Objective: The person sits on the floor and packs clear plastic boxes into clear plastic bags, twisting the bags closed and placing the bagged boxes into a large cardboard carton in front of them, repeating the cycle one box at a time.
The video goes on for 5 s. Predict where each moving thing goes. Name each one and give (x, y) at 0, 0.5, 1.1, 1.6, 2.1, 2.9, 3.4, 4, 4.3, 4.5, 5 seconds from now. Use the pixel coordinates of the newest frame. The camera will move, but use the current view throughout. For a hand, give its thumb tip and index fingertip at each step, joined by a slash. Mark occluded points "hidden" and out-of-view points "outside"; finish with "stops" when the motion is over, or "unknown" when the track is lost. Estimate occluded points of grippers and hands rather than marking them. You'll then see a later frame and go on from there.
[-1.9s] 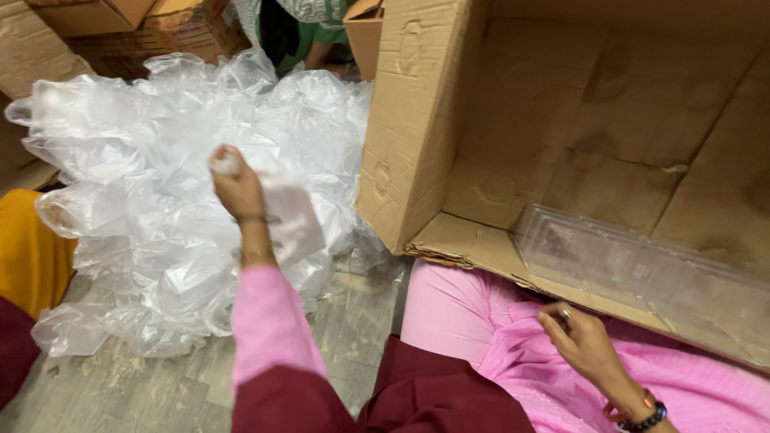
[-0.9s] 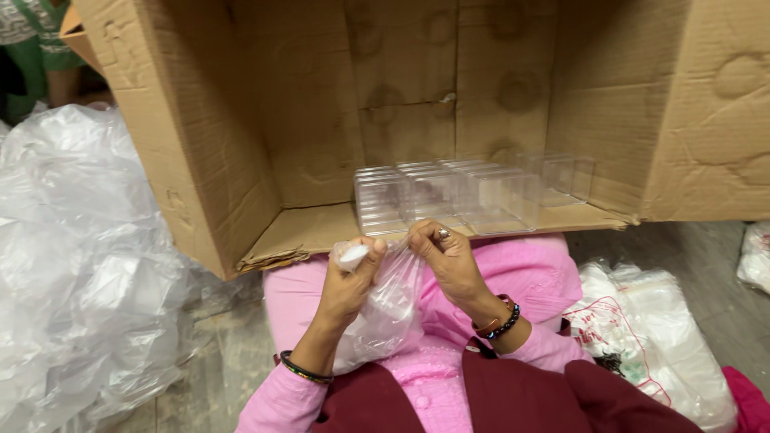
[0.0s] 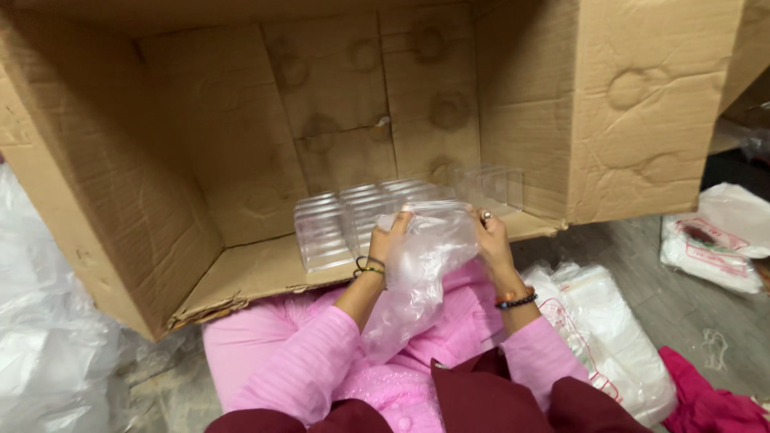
bunch of clear plastic bags: (399, 295) (379, 348) (63, 327) (172, 325) (295, 356) (335, 295) (344, 304) (280, 405) (316, 428) (248, 424) outside
clear plastic bag: (431, 250) (425, 316) outside hidden hidden hidden hidden hidden hidden hidden hidden
clear plastic bag: hidden hidden hidden hidden (323, 329) (381, 256) (378, 256) (289, 368) (318, 360) (121, 300) outside
clear plastic box: (437, 231) (421, 299) outside hidden hidden hidden hidden hidden hidden hidden hidden
clear plastic box: (373, 221) (373, 221) (373, 221) (373, 221) (373, 221) (372, 230) (375, 235) (282, 365) (304, 354) (116, 301) outside
left hand: (407, 211)/(411, 218) (391, 300)/(413, 299) outside (94, 302)/(120, 271) (290, 307)/(292, 312) (349, 216)/(350, 200) (341, 222)/(343, 216) (228, 352)/(244, 344) (275, 380)/(294, 370) (108, 355)/(123, 339) outside
right hand: (470, 206)/(468, 221) (429, 239)/(415, 241) (369, 277)/(366, 280) (301, 286)/(294, 266) (328, 289)/(324, 297) (403, 205)/(402, 196) (407, 212)/(402, 213) (286, 324)/(295, 339) (251, 329)/(263, 337) (256, 349)/(260, 348) (298, 311)/(297, 310)

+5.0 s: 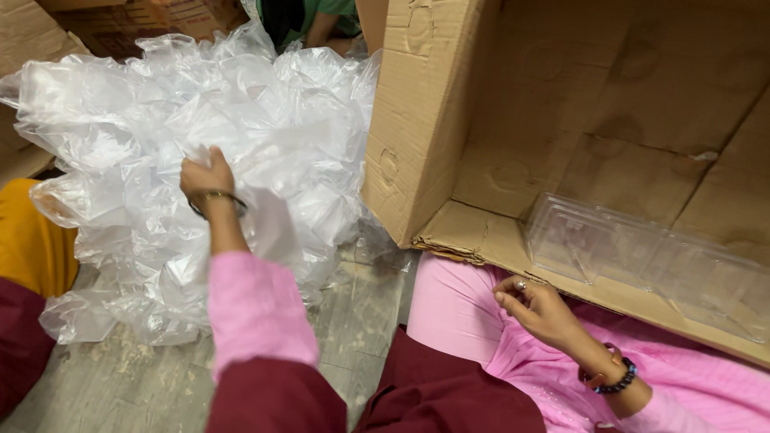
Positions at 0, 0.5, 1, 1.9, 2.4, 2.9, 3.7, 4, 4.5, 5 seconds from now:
bunch of clear plastic bags: (262, 223) (446, 283) (483, 302) (476, 342) (496, 357) (499, 353) (438, 401) (494, 286) (479, 320) (438, 347)
clear plastic bag: hidden hidden hidden (563, 393) (553, 399) (514, 398) (544, 410) (544, 260) (539, 270) (469, 231)
clear plastic box: (565, 243) (565, 243) (565, 243) (565, 243) (565, 243) (565, 243) (565, 243) (556, 246) (546, 265) (470, 226)
left hand: (220, 136)/(212, 152) (452, 262)/(462, 256) (461, 238)/(473, 230) (518, 299)/(518, 290) (562, 311)/(552, 281) (559, 304)/(553, 293) (470, 380)/(479, 378) (531, 206)/(528, 207) (513, 237)/(519, 239) (426, 243)/(450, 239)
right hand: (498, 298)/(494, 295) (485, 286)/(478, 248) (522, 344)/(535, 325) (617, 290)/(595, 298) (585, 292)/(575, 315) (585, 299)/(575, 286) (617, 365)/(603, 359) (598, 232)/(600, 241) (603, 250)/(587, 252) (503, 281)/(503, 287)

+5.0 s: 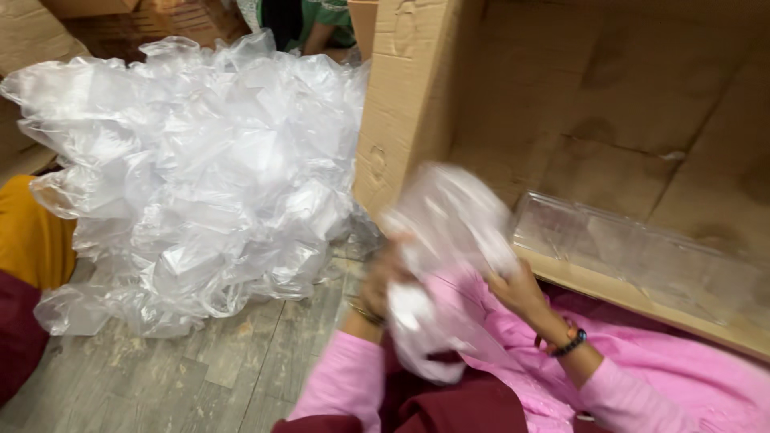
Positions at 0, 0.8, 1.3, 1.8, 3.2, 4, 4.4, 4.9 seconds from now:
bunch of clear plastic bags: (421, 331) (395, 220) (482, 290) (497, 320) (508, 329) (545, 314) (499, 361) (342, 237)
clear plastic bag: hidden hidden hidden (526, 309) (579, 366) (607, 296) (591, 322) (298, 154)
clear plastic box: (686, 277) (686, 277) (686, 277) (686, 277) (686, 277) (632, 290) (581, 310) (300, 151)
left hand: (410, 232)/(434, 231) (364, 168)/(384, 166) (465, 225)/(480, 220) (515, 262)/(498, 274) (553, 296)/(563, 302) (592, 252)/(597, 260) (528, 311)/(539, 309) (284, 154)/(285, 154)
right hand: (484, 270)/(485, 277) (479, 258)/(485, 223) (500, 292)/(520, 251) (550, 273)/(544, 271) (674, 351)/(668, 343) (685, 290)/(685, 287) (534, 291)/(533, 290) (538, 294)/(539, 292)

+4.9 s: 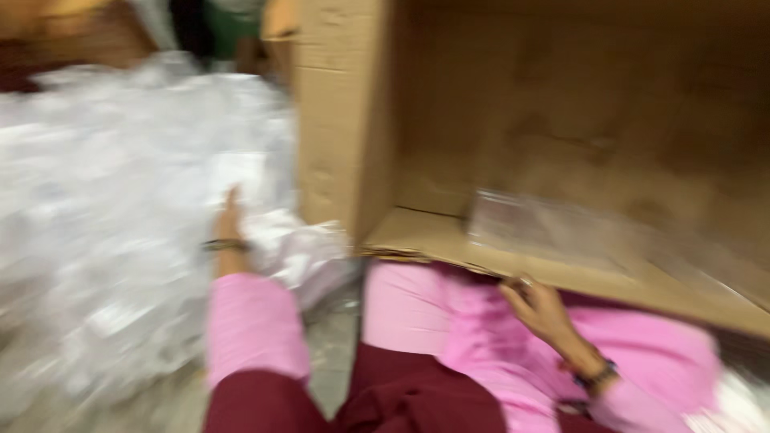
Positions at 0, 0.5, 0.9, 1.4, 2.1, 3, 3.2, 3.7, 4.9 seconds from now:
bunch of clear plastic bags: (301, 259) (367, 278) (430, 297) (420, 294) (441, 291) (440, 292) (438, 291) (440, 283) (463, 337)
clear plastic box: hidden (695, 269) (674, 262) (522, 240) (508, 243) (502, 244) (501, 242) (495, 238) (513, 240)
clear plastic box: hidden hidden hidden (713, 254) (651, 249) (567, 249) stops
clear plastic box: hidden hidden hidden hidden hidden (686, 241) (678, 253) (608, 264) (639, 265)
right hand: (502, 289)/(503, 287) (681, 257)/(746, 243) (632, 257)/(693, 234) (520, 245)/(561, 212) (622, 245)/(674, 224) (657, 235)/(711, 214) (655, 260)/(716, 229) (616, 256)/(654, 255) (527, 286)/(518, 297)

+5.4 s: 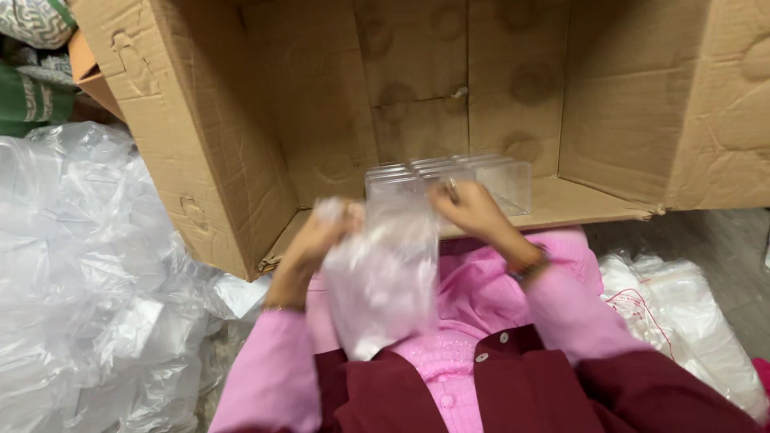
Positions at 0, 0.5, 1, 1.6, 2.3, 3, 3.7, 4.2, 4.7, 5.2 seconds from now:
bunch of clear plastic bags: (361, 301) (379, 289) (376, 300) (211, 302) (295, 270) (367, 287) (364, 302) (402, 256) (387, 287) (168, 280)
clear plastic bag: (391, 271) (396, 229) (410, 259) (111, 198) hidden hidden hidden hidden hidden hidden
clear plastic bag: hidden hidden hidden hidden hidden (384, 266) (423, 288) (432, 237) (434, 246) (82, 192)
clear plastic box: (399, 204) (396, 212) (410, 244) (105, 195) hidden hidden hidden hidden hidden hidden
clear plastic box: (451, 195) (451, 195) (451, 195) (451, 195) (451, 195) (451, 195) (451, 195) (434, 203) (440, 226) (66, 186)
left hand: (352, 227)/(358, 222) (362, 196)/(368, 204) (366, 230)/(380, 232) (99, 212)/(139, 212) (235, 248)/(250, 219) (360, 246)/(354, 241) (380, 245)/(383, 241) (406, 177)/(410, 180) (406, 242)/(423, 243) (48, 211)/(94, 211)
right hand: (436, 208)/(433, 206) (434, 189)/(433, 201) (439, 210)/(426, 209) (382, 249)/(384, 243) (324, 277)/(318, 259) (393, 228)/(391, 237) (470, 227)/(470, 224) (466, 180)/(468, 189) (445, 204)/(441, 209) (408, 237)/(409, 238)

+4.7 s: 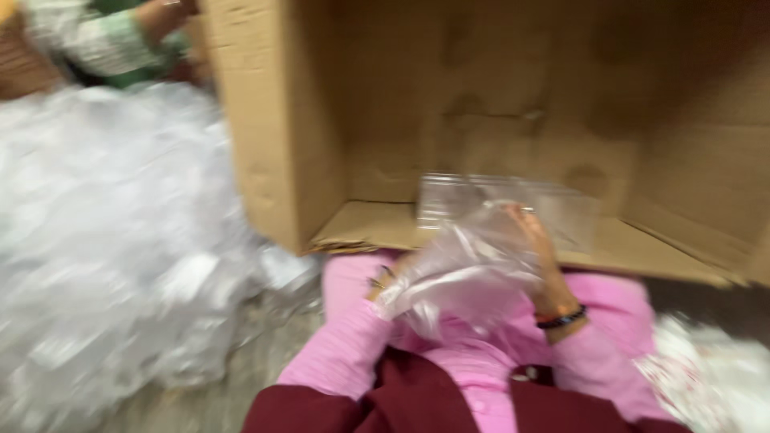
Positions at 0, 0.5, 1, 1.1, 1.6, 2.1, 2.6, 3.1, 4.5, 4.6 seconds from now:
bunch of clear plastic bags: (419, 295) (222, 241) (298, 256) (342, 259) (416, 257) (420, 262) (428, 284) (423, 293) (208, 217) (186, 223)
clear plastic bag: (475, 265) (168, 147) hidden hidden hidden hidden hidden hidden hidden hidden
clear plastic bag: hidden hidden hidden hidden hidden (448, 258) (446, 278) (492, 308) (113, 142) (106, 141)
clear plastic box: (487, 247) (158, 139) hidden hidden hidden hidden hidden hidden hidden hidden
clear plastic box: (565, 220) (565, 220) (565, 220) (565, 220) (565, 220) (565, 220) (565, 220) (565, 220) (110, 139) (105, 138)
left hand: (447, 255)/(463, 259) (139, 158)/(173, 165) (245, 202)/(271, 186) (286, 216)/(313, 190) (394, 219)/(412, 221) (429, 238)/(420, 235) (432, 241)/(433, 253) (456, 245)/(470, 245) (99, 140)/(119, 140) (111, 140)/(113, 152)
right hand: (497, 226)/(491, 230) (452, 250)/(452, 251) (398, 247)/(395, 227) (373, 261)/(368, 224) (433, 246)/(445, 218) (456, 227)/(453, 233) (468, 235)/(466, 245) (572, 272)/(563, 258) (466, 248)/(462, 249) (471, 248)/(468, 250)

